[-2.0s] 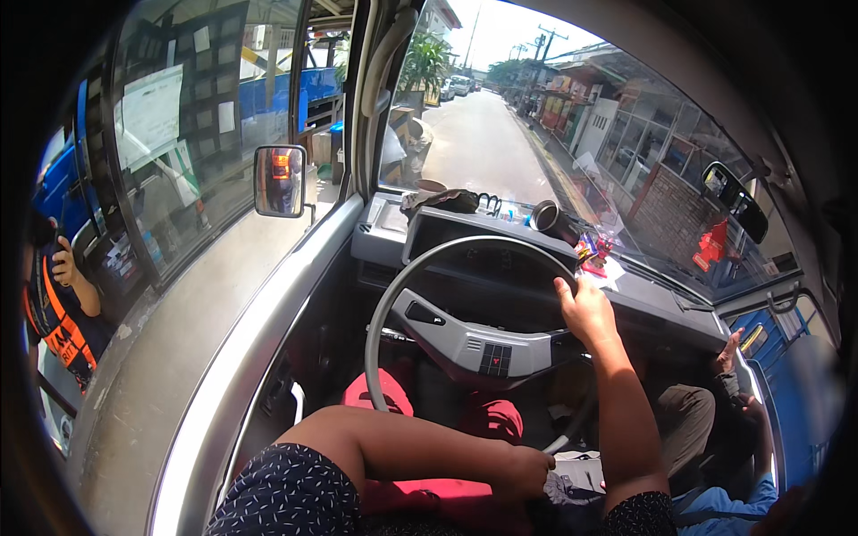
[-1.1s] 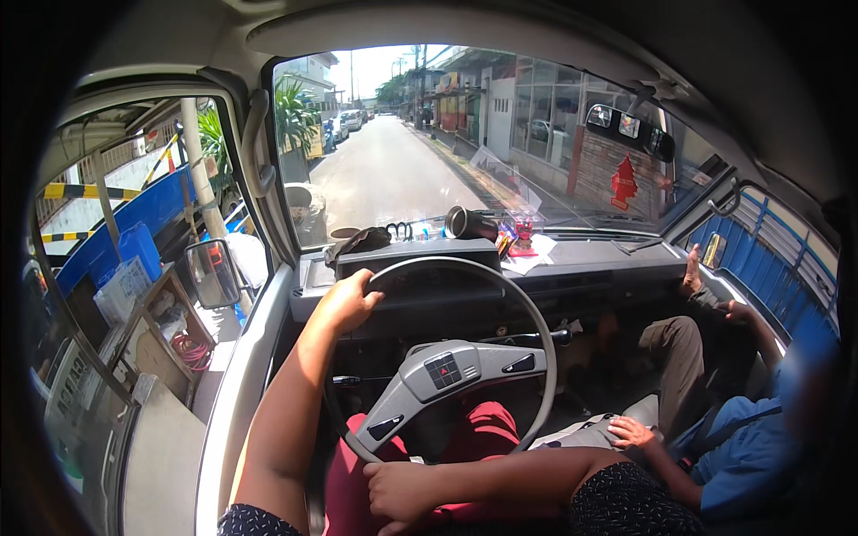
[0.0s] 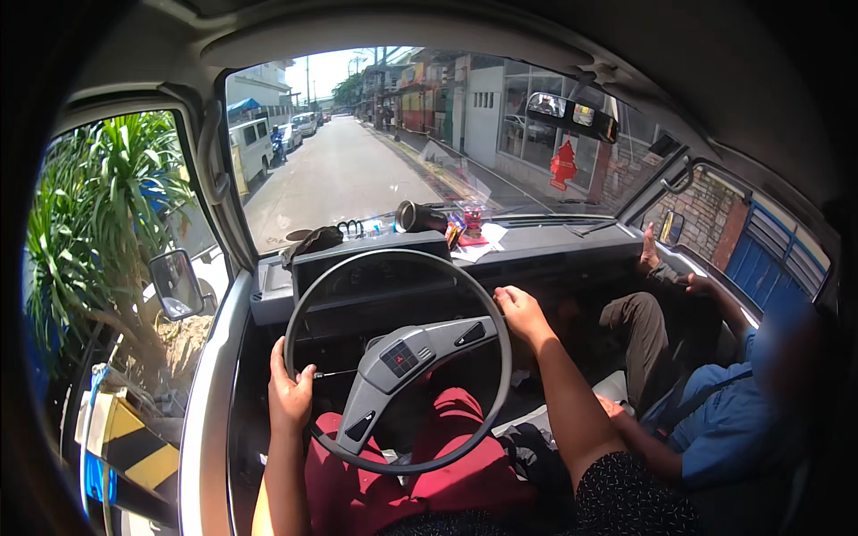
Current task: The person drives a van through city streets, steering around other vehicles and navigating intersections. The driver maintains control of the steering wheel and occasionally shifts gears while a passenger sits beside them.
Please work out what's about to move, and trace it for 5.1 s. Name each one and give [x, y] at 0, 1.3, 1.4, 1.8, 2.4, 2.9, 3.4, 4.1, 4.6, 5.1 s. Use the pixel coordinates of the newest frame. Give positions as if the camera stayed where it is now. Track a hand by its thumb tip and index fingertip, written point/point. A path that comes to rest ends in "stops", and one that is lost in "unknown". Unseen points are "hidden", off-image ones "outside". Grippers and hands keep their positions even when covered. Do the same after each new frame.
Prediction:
black gear shift lever: hidden hidden hidden [503, 334] [501, 359] [501, 357] [491, 364] [488, 365] stops
left hand: [307, 366]/[278, 333] [325, 412]/[292, 393] [324, 410]/[294, 393] [318, 396]/[290, 376] [310, 368]/[296, 349] [314, 363]/[304, 341] [314, 357]/[299, 335] [315, 349]/[308, 346] [312, 360]/[309, 360] [309, 362]/[305, 360]
right hand: [498, 290]/[498, 299] [508, 325]/[513, 317] [508, 325]/[512, 315] [505, 316]/[515, 314] [507, 358]/[500, 363] [501, 381]/[500, 380] [495, 382]/[495, 385] [492, 382]/[488, 381] stops

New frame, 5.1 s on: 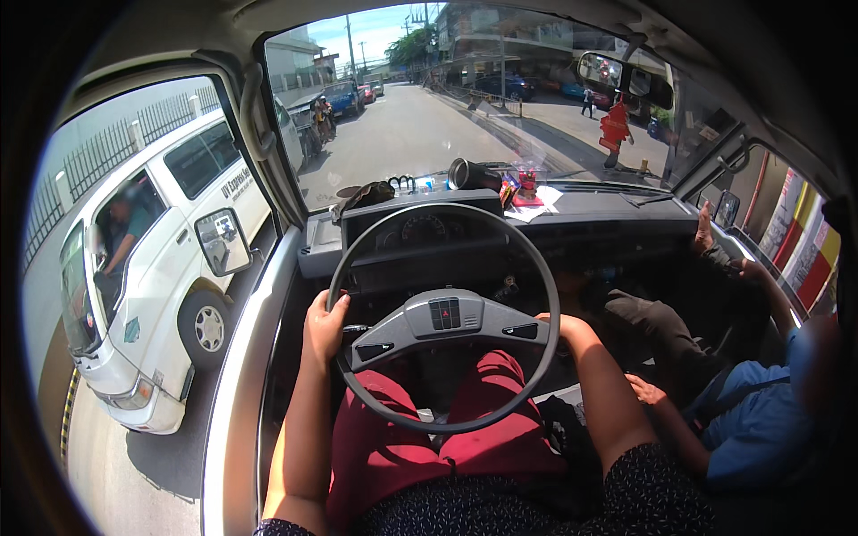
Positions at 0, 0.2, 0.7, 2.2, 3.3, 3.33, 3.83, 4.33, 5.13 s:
left hand: [346, 296]/[343, 295] [346, 297]/[344, 297] [350, 322]/[341, 319] [354, 316]/[345, 303] [368, 375]/[368, 376] [368, 376]/[368, 376] [380, 384]/[374, 377] [358, 343]/[354, 331] [365, 371]/[366, 367]
right hand: [527, 335]/[523, 340] [530, 335]/[527, 339] [519, 339]/[539, 349] [529, 345]/[536, 341] [527, 344]/[543, 345] [527, 344]/[543, 345] [531, 344]/[545, 341] [523, 346]/[536, 337] [529, 346]/[537, 331]

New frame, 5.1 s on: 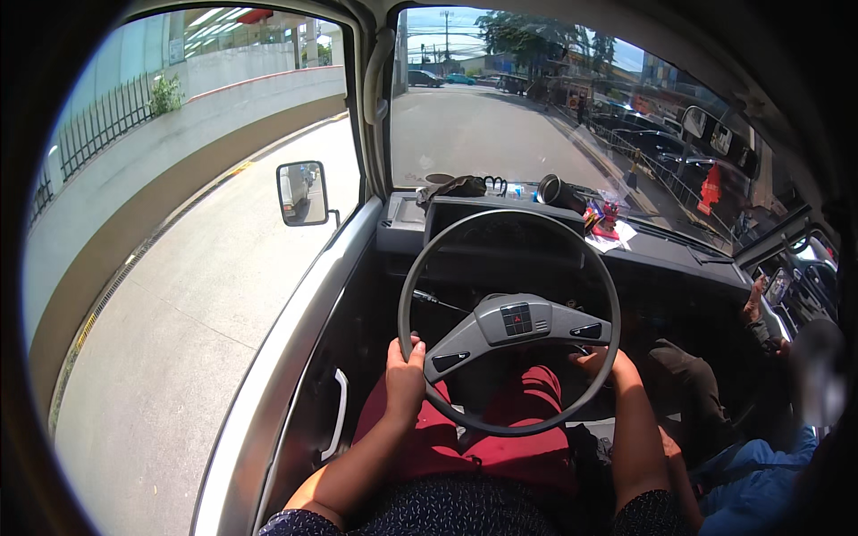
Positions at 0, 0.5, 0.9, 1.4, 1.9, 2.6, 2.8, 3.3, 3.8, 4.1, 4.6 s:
gray steering wheel: [509, 322] [511, 322] [509, 322] [509, 325] [507, 324] [509, 318] [510, 315] [511, 307] [513, 300] [515, 296] [524, 293]
black gear shift lever: [574, 351] [572, 353] [573, 348] [575, 345] [574, 348] [569, 355] [572, 345] [569, 337] [569, 331] [575, 332] hidden
left hand: [417, 343]/[418, 339] [420, 348]/[419, 345] [414, 299]/[409, 300] [411, 311]/[422, 313] [409, 324]/[421, 325] [417, 340]/[429, 334] [431, 361]/[446, 357] [464, 389]/[482, 398] [461, 374]/[475, 384] [429, 326]/[435, 327] [439, 268]/[432, 256]
right hand: [571, 361]/[580, 349] [572, 359]/[577, 352] [577, 363]/[582, 354] [576, 363]/[576, 357] [575, 354]/[569, 357] [572, 358]/[571, 347] [572, 356]/[577, 346] [571, 349]/[582, 347] [573, 340]/[584, 339] [575, 336]/[584, 335] [591, 332]/[594, 329]

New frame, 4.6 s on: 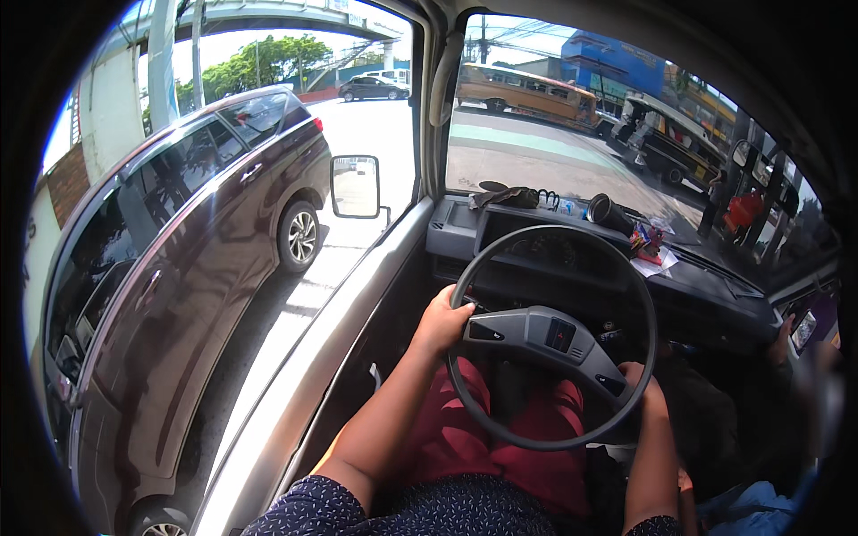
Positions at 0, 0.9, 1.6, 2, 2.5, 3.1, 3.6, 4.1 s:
gray steering wheel: [552, 336] [551, 312] [547, 329] [531, 342] [375, 435] [369, 429] [347, 421] [370, 417]
left hand: [471, 307]/[466, 292] [478, 266]/[471, 251] [482, 263]/[482, 249] [480, 280]/[483, 266] [334, 346]/[347, 348] [312, 380]/[318, 359] [341, 347]/[346, 332] [341, 331]/[355, 340]
right hand: [612, 379]/[616, 374] [665, 342]/[655, 330] [686, 348]/[674, 359] [617, 292]/[637, 300] [411, 485]/[424, 484] [295, 462]/[299, 465] [342, 360]/[375, 369] [379, 368]/[419, 389]

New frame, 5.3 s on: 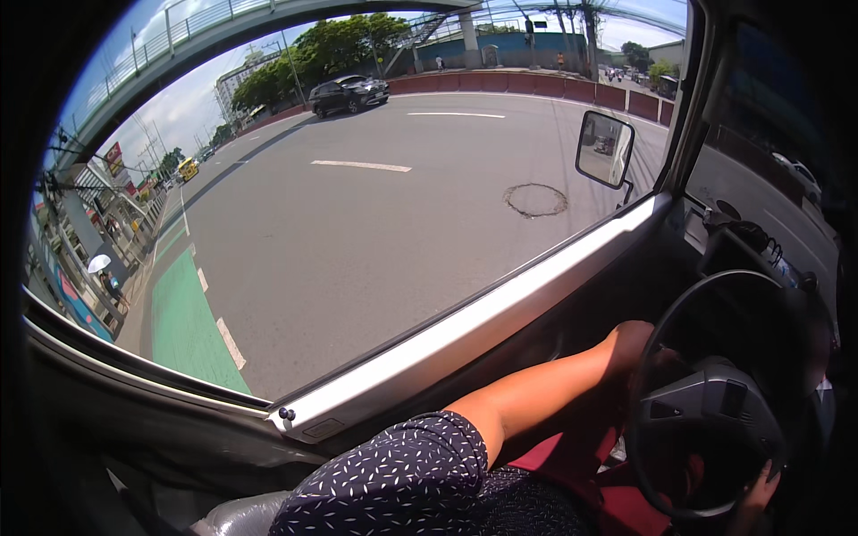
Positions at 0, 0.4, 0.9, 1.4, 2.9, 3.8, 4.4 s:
gray steering wheel: [717, 395] [716, 377] [728, 354] [725, 352] [732, 347] [729, 338] [729, 339]
left hand: [668, 357]/[655, 352] [670, 333]/[653, 329] [685, 316]/[668, 312] [680, 314]/[666, 307] [686, 304]/[673, 300] [682, 306]/[665, 300] [682, 304]/[666, 300]
right hand: [771, 462]/[776, 457] [745, 465]/[739, 468] [746, 434]/[746, 438] [766, 440]/[757, 437] [798, 372]/[789, 385] [756, 415]/[746, 424] [752, 413]/[745, 420]

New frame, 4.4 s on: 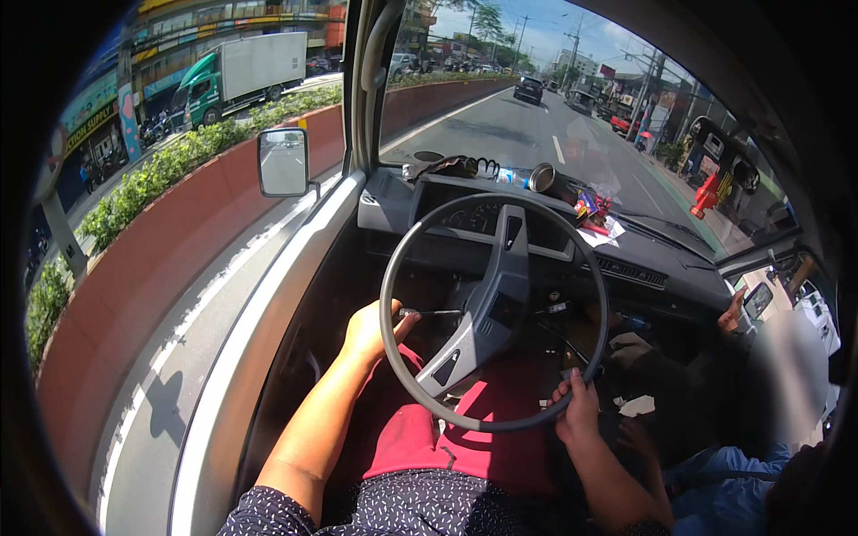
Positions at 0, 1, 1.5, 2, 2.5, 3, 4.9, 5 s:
gray steering wheel: [495, 311] [484, 293] [516, 302] [487, 264] [477, 297] stops
left hand: [416, 318]/[392, 323] [395, 285]/[389, 280] [553, 169]/[548, 141] unknown
right hand: [576, 369]/[571, 375] [576, 297]/[580, 298] [593, 258]/[606, 250] [586, 256]/[602, 248] [560, 264]/[574, 264] [546, 246]/[562, 246] [544, 241]/[552, 259] [538, 243]/[553, 256]

